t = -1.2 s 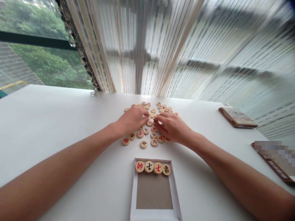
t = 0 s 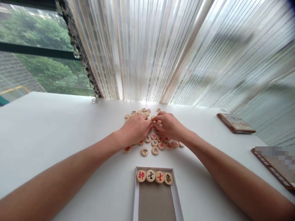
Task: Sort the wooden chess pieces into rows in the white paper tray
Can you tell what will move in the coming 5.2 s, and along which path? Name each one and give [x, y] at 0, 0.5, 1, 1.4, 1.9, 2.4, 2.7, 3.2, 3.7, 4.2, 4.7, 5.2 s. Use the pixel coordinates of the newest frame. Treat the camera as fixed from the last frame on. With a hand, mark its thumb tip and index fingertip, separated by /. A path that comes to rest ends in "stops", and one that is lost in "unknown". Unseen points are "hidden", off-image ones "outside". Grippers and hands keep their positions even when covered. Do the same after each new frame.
round wooden chess piece with black character: [150, 120] [150, 127] stops
left hand: [152, 126]/[149, 128] [141, 114]/[142, 116] [143, 123]/[141, 124] [145, 122]/[142, 125] [138, 112]/[137, 116] [136, 117]/[138, 117] [129, 117]/[131, 114] [133, 123]/[130, 124] [130, 116]/[130, 118] [130, 116]/[131, 117] [129, 113]/[131, 114] [136, 121]/[136, 121]
right hand: [154, 124]/[152, 124] [153, 123]/[153, 122] [152, 119]/[155, 125] [156, 117]/[152, 115] [154, 120]/[153, 121] [157, 118]/[155, 120] [158, 117]/[157, 120] [159, 119]/[158, 123] [160, 120]/[160, 124] [159, 120]/[159, 124] [158, 122]/[158, 125] [158, 122]/[157, 125]

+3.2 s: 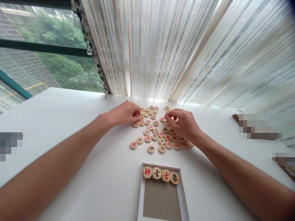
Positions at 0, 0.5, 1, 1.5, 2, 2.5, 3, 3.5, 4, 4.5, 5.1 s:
left hand: [139, 119]/[137, 120] [137, 112]/[137, 115] [137, 112]/[138, 113] [136, 109]/[138, 110] [143, 117]/[143, 117] [142, 113]/[143, 115] [149, 117]/[151, 119] [149, 114]/[147, 119] [148, 115]/[149, 117] [147, 115]/[149, 115] [147, 114]/[148, 114]
right hand: [166, 116]/[166, 121] [167, 117]/[167, 121] [167, 118]/[166, 121] [166, 119]/[165, 122] [165, 119]/[164, 123] [165, 120]/[164, 123] [164, 120]/[163, 123] [190, 112]/[188, 114] [197, 133]/[194, 134] [195, 140]/[191, 139] [191, 146]/[193, 141]

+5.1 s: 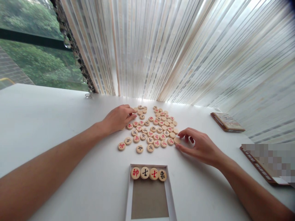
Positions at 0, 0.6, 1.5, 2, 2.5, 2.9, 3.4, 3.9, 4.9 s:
round wooden chess piece with red character: [177, 141] [178, 140] [177, 149] stops
left hand: [136, 115]/[136, 114] [134, 111]/[131, 117] stops
right hand: [177, 144]/[179, 138] [177, 141]/[177, 140] [179, 136]/[179, 139] [175, 139]/[172, 134] [178, 138]/[176, 138] [179, 135]/[178, 135] [177, 134]/[176, 135] [182, 130]/[180, 128] [180, 133]/[177, 131]

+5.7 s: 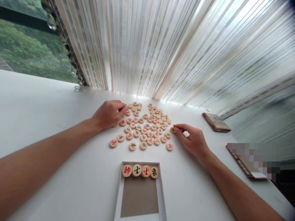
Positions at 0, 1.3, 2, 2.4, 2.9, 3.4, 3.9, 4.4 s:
round wooden chess piece with black character: [173, 130] hidden hidden hidden hidden hidden hidden [168, 134]
right hand: [175, 129]/[173, 128] [157, 125]/[155, 126] [157, 127]/[157, 128] [158, 126]/[158, 130] [159, 125]/[157, 126] [160, 125]/[158, 126] [159, 126]/[157, 126] [165, 120]/[164, 121]

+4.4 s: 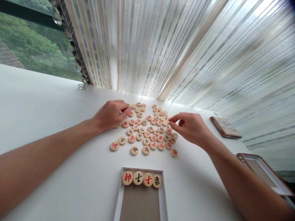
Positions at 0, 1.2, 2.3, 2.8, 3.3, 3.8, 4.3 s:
left hand: [130, 109]/[128, 115] [130, 109]/[128, 115] [131, 110]/[128, 115] [130, 110]/[127, 116] [130, 110]/[126, 116] [130, 109]/[128, 115] [123, 100]/[126, 106]
right hand: [170, 123]/[168, 124] [164, 125]/[163, 125] [166, 123]/[165, 123] [165, 123]/[165, 123] [166, 122]/[167, 123] [173, 127]/[170, 126] [169, 129]/[166, 130]

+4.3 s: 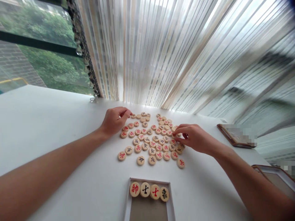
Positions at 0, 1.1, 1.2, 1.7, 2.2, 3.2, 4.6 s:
right hand: [175, 138]/[171, 138] [177, 135]/[176, 137] [177, 136]/[175, 138] [182, 132]/[181, 131] [179, 134]/[179, 135] [181, 131]/[181, 133] [174, 131]/[173, 130]

